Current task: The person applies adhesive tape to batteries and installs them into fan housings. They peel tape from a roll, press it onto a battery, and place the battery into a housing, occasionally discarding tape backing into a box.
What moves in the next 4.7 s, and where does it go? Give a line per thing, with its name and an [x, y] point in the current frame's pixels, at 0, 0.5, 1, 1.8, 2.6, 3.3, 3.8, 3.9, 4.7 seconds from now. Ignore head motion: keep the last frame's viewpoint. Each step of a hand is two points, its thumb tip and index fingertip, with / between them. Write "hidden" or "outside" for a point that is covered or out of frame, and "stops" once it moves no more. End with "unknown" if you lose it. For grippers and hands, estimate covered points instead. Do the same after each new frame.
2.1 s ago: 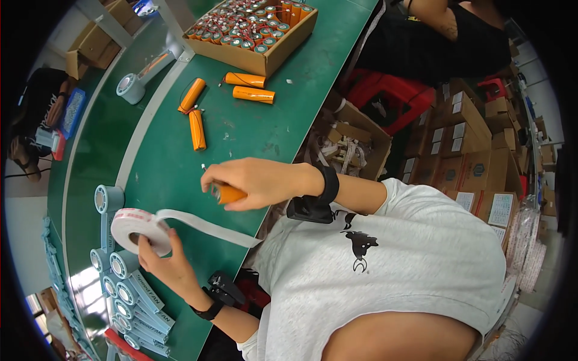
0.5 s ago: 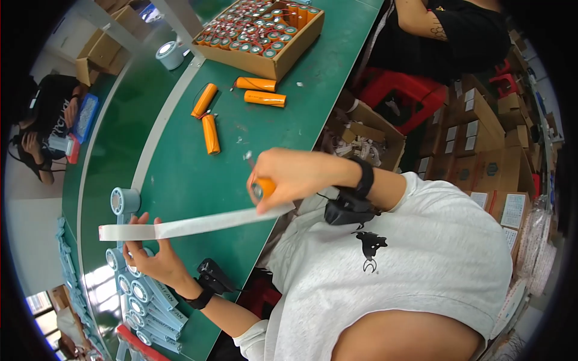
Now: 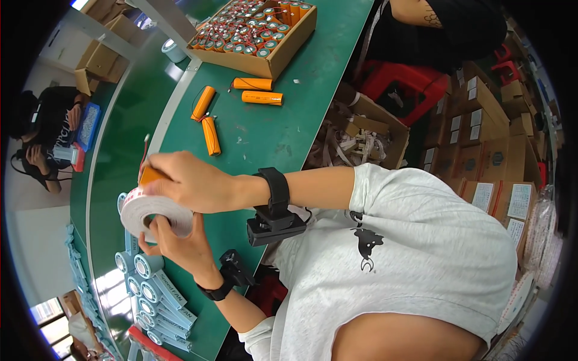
white tape roll: [155, 215] [181, 185] [220, 143] [220, 143] [220, 143] [220, 143] [204, 156] [217, 137] [142, 212]
orange battery: [154, 177] [185, 111] [221, 103] [221, 187] [221, 189] [222, 190] [122, 165] [170, 61] [170, 61]
light blue fan housing: [125, 204] [125, 204] [125, 204] [190, 191] [186, 196] [193, 199] [119, 180] [158, 78] [158, 78]
white tape backing strip: [236, 197] [257, 174] [279, 152] [279, 152] [279, 152] hidden hidden hidden [224, 221]
left hand: [194, 204]/[170, 210] [225, 187]/[204, 197] [139, 208]/[119, 178] [182, 205]/[161, 183] [194, 200]/[193, 191] [184, 200]/[180, 173] [117, 181]/[109, 164] [126, 172]/[110, 150] [167, 217]/[144, 211]
right hand: [147, 193]/[149, 186] [196, 60]/[186, 70] [220, 91]/[203, 81] [214, 191]/[203, 182] [220, 200]/[216, 194] [223, 190]/[208, 187] [219, 141]/[227, 124] [217, 136]/[224, 119] [263, 212]/[269, 200]

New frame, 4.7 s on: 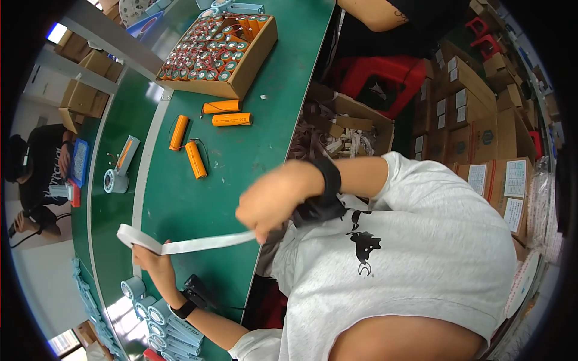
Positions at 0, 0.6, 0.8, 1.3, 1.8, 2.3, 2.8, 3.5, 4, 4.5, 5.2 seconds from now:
white tape roll: [140, 239] [176, 238] [174, 240] [177, 231] [185, 211] [199, 196] stops
orange battery: [196, 160] [203, 193] [193, 205] [180, 196] [187, 165] [206, 145] [229, 162] [212, 242] [222, 245] [229, 263] hidden
light blue fan housing: [187, 309] [187, 309] [187, 309] [187, 309] [187, 309] [187, 309] [187, 309] [221, 311] [222, 285] [215, 274] [207, 280]
white tape backing strip: [212, 242] [239, 240] [237, 236] [242, 230] [239, 203] [249, 199] stops
left hand: [164, 241]/[142, 237] [211, 233]/[180, 235] [209, 232]/[176, 235] [210, 233]/[181, 229] [218, 217]/[191, 211] [218, 219]/[194, 201] [154, 241]/[163, 227] [204, 298]/[187, 291] [231, 286]/[196, 289] [229, 276]/[222, 271] [202, 282]/[197, 278]
right hand: [250, 229]/[254, 216] [200, 205]/[192, 187] [192, 219]/[188, 204] [173, 209]/[176, 193] [167, 158]/[171, 159] [205, 151]/[201, 128] [233, 168]/[223, 143] [221, 245]/[200, 230] [229, 248]/[211, 243] [238, 264]/[228, 262] [247, 265]/[239, 265]

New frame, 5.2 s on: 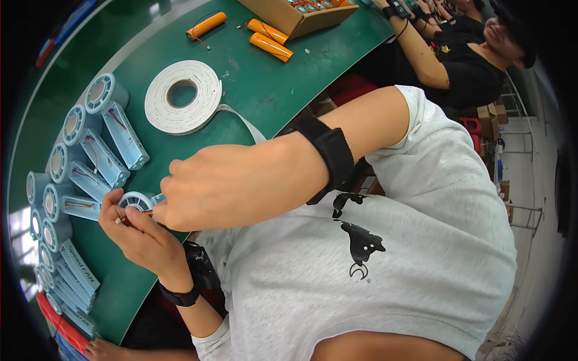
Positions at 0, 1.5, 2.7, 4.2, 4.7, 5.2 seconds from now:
orange battery: hidden hidden [203, 187] [213, 212] [414, 91] [114, 25]
orange battery: [207, 25] [207, 25] [207, 25] [207, 25] [207, 25] [185, 41]
light blue fan housing: [144, 204] [138, 212] [165, 200] [190, 224] [308, 105] [96, 44]
left hand: [127, 209]/[122, 202] [131, 208]/[126, 199] [130, 205]/[124, 198] [157, 220]/[134, 198] [118, 211]/[109, 164] [80, 60]/[81, 40]
right hand: [205, 205]/[197, 200] [191, 207]/[178, 211] [209, 199]/[204, 202] [181, 194]/[155, 191] [189, 186]/[166, 173] [192, 41]/[190, 32]

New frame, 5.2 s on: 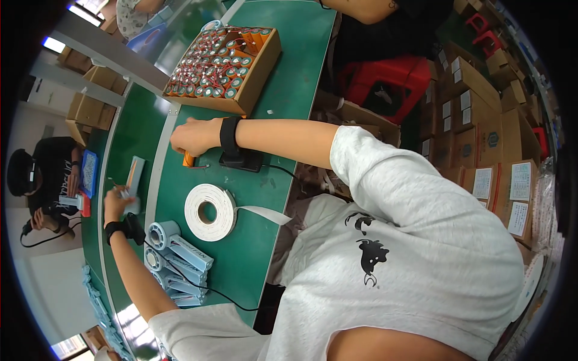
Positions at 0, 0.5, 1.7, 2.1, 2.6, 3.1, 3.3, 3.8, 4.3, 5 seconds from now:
white tape roll: [210, 212] [210, 205] [181, 270] [194, 244] [231, 200] stops
orange battery: [132, 173] [156, 129] [156, 129] [156, 129] hidden hidden hidden hidden hidden hidden
orange battery: [189, 155] [253, 180] [171, 236] [183, 181] [218, 180] [233, 207] [238, 227] [236, 226] [241, 237] [254, 234]
light blue fan housing: [130, 191] [153, 145] [153, 145] [153, 145] [153, 145] hidden hidden hidden hidden hidden
light blue fan housing: [172, 241] [172, 241] [172, 241] [172, 241] [172, 241] [223, 244] [232, 240] [229, 243] [228, 245] [231, 247]
white tape backing strip: [266, 213] [266, 213] [239, 252] [239, 230] [283, 206] [283, 206] [283, 206] hidden hidden hidden
left hand: [125, 197]/[114, 184] [235, 235]/[210, 213] [212, 256]/[180, 260] [228, 233]/[196, 235] [165, 242]/[154, 211] [217, 259]/[204, 232] [228, 254]/[225, 240] [227, 246]/[223, 246] [218, 244]/[217, 244] [214, 246]/[213, 242]
right hand: [194, 151]/[187, 145] [250, 200]/[242, 181] [163, 248]/[163, 238] [168, 153]/[164, 148] [207, 183]/[207, 169] [248, 219]/[222, 220] [256, 236]/[234, 231] [250, 235]/[230, 226] [251, 240]/[242, 238] [242, 237]/[236, 234]

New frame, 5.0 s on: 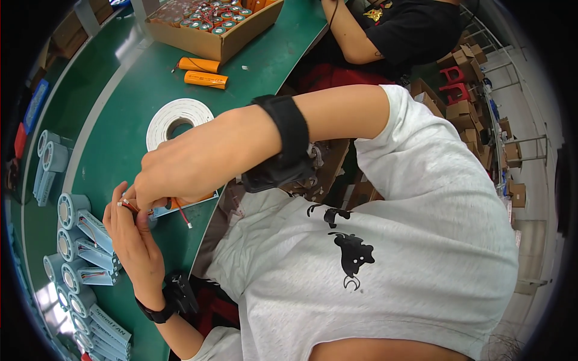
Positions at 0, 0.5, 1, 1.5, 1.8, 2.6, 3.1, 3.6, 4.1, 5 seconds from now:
white tape roll: [180, 129] [180, 129] [196, 116] [191, 136] [187, 128] [182, 127] hidden [122, 261] [143, 259] [137, 247]
orange battery: [191, 199] [176, 203] [102, 153] [134, 21] [134, 21] hidden hidden hidden hidden hidden
light blue fan housing: [161, 209] [149, 213] [84, 159] [135, 16] [135, 16] [135, 16] hidden hidden hidden hidden
bunch of light blue fan housings: [50, 162] [50, 162] [50, 162] [50, 162] [79, 90] [96, 176] stops
white tape backing strip: hidden hidden hidden [252, 129] [251, 122] [230, 120] [212, 100] [250, 190] [184, 268] [243, 178]
left hand: [137, 210]/[137, 205] [138, 216]/[133, 200] [78, 199]/[65, 163] [82, 97]/[83, 70] [73, 134]/[61, 115] [203, 163]/[182, 119] [38, 224]/[26, 220] [145, 252]/[126, 253] [164, 238]/[149, 249] [164, 230]/[153, 252]
right hand: [176, 199]/[169, 194] [179, 207]/[168, 204] [197, 137]/[190, 119] [195, 151]/[194, 144] [200, 148]/[200, 134] [239, 121]/[239, 115] [306, 75]/[295, 61] [297, 145]/[298, 137] [229, 176]/[225, 171] [305, 187]/[300, 184]

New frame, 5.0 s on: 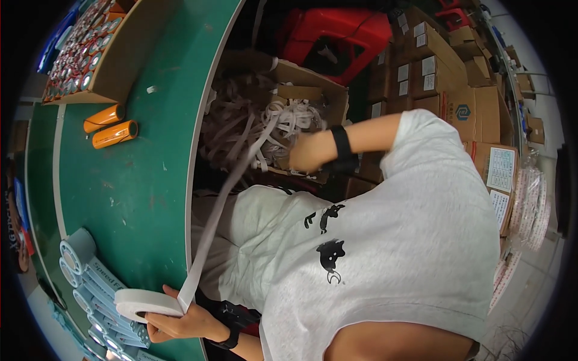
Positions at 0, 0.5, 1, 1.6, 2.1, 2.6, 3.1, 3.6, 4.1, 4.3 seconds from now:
white tape backing strip: [221, 200] [230, 229] [254, 183] [250, 190] [233, 154] [246, 202] [245, 199] [245, 201] [236, 194] [234, 218]
left hand: [162, 289]/[162, 311] [161, 292]/[150, 310] [157, 289]/[160, 312] [158, 289]/[162, 313] [159, 289]/[162, 313] [161, 288]/[156, 308] [165, 291]/[154, 309] [161, 293]/[151, 311] [184, 293]/[155, 303] [190, 300]/[158, 300]
right hand: [303, 172]/[297, 168] [254, 163]/[247, 161] [313, 58]/[309, 59] [274, 142]/[258, 128] [291, 77]/[290, 86] [255, 127]/[256, 118] [286, 75]/[282, 81] [257, 132]/[245, 118] [282, 88]/[287, 85] [216, 130]/[222, 123]

